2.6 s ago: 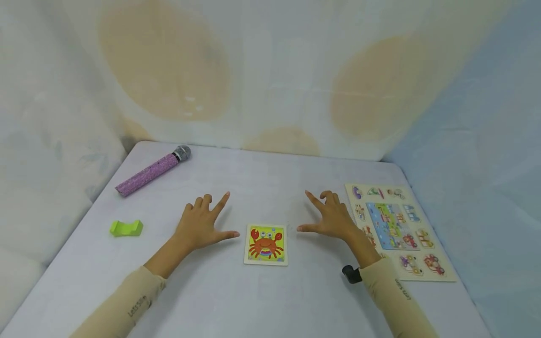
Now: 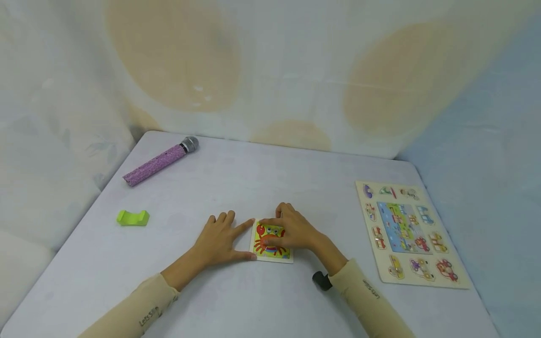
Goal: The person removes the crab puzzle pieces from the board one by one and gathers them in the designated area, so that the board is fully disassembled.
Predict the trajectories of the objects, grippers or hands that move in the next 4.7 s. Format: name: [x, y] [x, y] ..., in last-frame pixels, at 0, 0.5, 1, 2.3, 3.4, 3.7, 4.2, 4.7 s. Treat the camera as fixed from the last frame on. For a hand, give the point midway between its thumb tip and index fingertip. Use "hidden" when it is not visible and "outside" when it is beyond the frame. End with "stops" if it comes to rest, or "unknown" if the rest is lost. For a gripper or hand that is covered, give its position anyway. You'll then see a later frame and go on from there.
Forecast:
left hand: [256, 238] [256, 239] [257, 240] [257, 240] [263, 254] [263, 254] [271, 249] [275, 248]

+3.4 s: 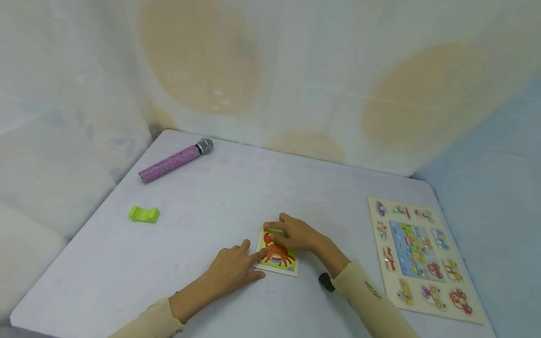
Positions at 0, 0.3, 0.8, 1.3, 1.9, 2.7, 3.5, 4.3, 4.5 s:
left hand: [268, 262] [268, 263] [276, 258] [280, 257] [280, 257] [270, 258] [265, 249] stops

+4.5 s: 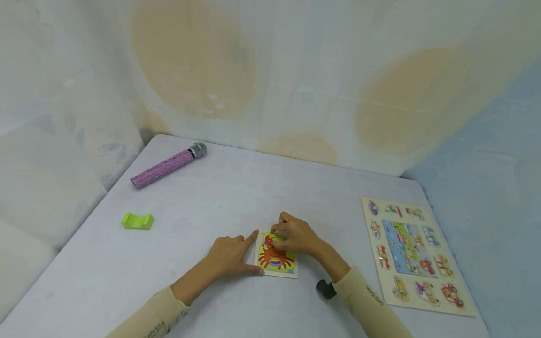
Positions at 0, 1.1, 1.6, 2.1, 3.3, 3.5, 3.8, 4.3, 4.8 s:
yellow puzzle piece with red crab claw: [270, 239] [310, 233] stops
left hand: [262, 252] [262, 252] [262, 252] [267, 259] [278, 267] [286, 265] [286, 265] [283, 266] [264, 258]
right hand: [273, 239] [313, 233] [295, 239] [278, 242] [281, 236] [281, 236] [281, 236] [281, 236] [281, 243]

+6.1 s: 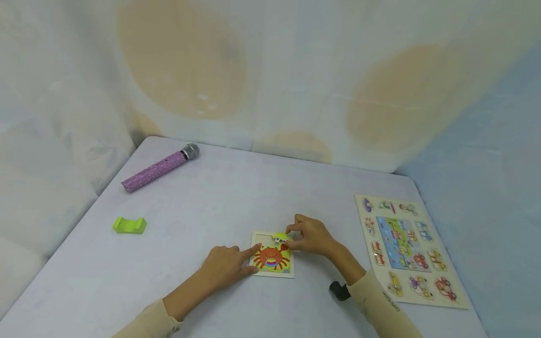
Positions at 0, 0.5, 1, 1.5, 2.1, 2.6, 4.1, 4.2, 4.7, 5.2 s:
yellow puzzle piece with crab eyes: [280, 238] [308, 235] [323, 233] stops
left hand: [260, 259] [260, 259] [259, 260] [259, 260] [261, 259] [274, 269] stops
right hand: [287, 240] [313, 238] [328, 236] [326, 237] [305, 241] [285, 246] [286, 252] [286, 252] [287, 248] [289, 246]

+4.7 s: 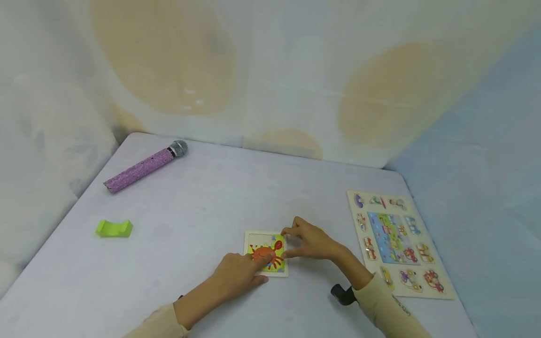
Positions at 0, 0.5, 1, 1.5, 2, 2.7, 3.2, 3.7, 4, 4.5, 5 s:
yellow puzzle piece with red crab claw: [278, 243] [278, 243] [279, 244] [279, 245] [280, 245] [295, 246] [324, 241] [337, 236] stops
right hand: [282, 247] [283, 245] [283, 243] [284, 244] [285, 244] [301, 244] [328, 241] [340, 238] [341, 237] [324, 236] [286, 238]

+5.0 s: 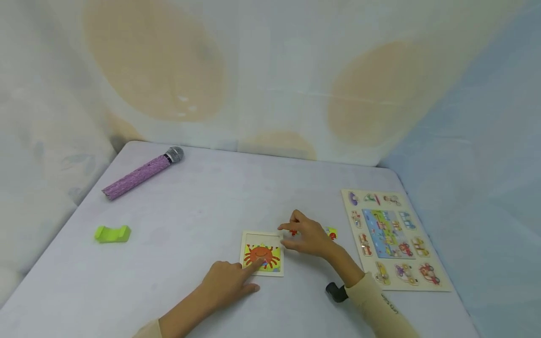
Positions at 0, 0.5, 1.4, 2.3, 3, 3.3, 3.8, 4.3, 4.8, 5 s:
puzzle piece with crab shell and legs: [251, 252] [251, 252] [251, 252] [251, 252] [250, 251] [251, 250] [251, 249] [269, 244] [294, 247] [296, 249]
left hand: [262, 275] [255, 276] [253, 274] [268, 273] [255, 278] [248, 279] [247, 278] stops
right hand: [280, 237] [252, 244] [258, 238] [256, 242] [255, 252] [254, 252] [254, 251] [271, 246] [296, 250] [298, 251]

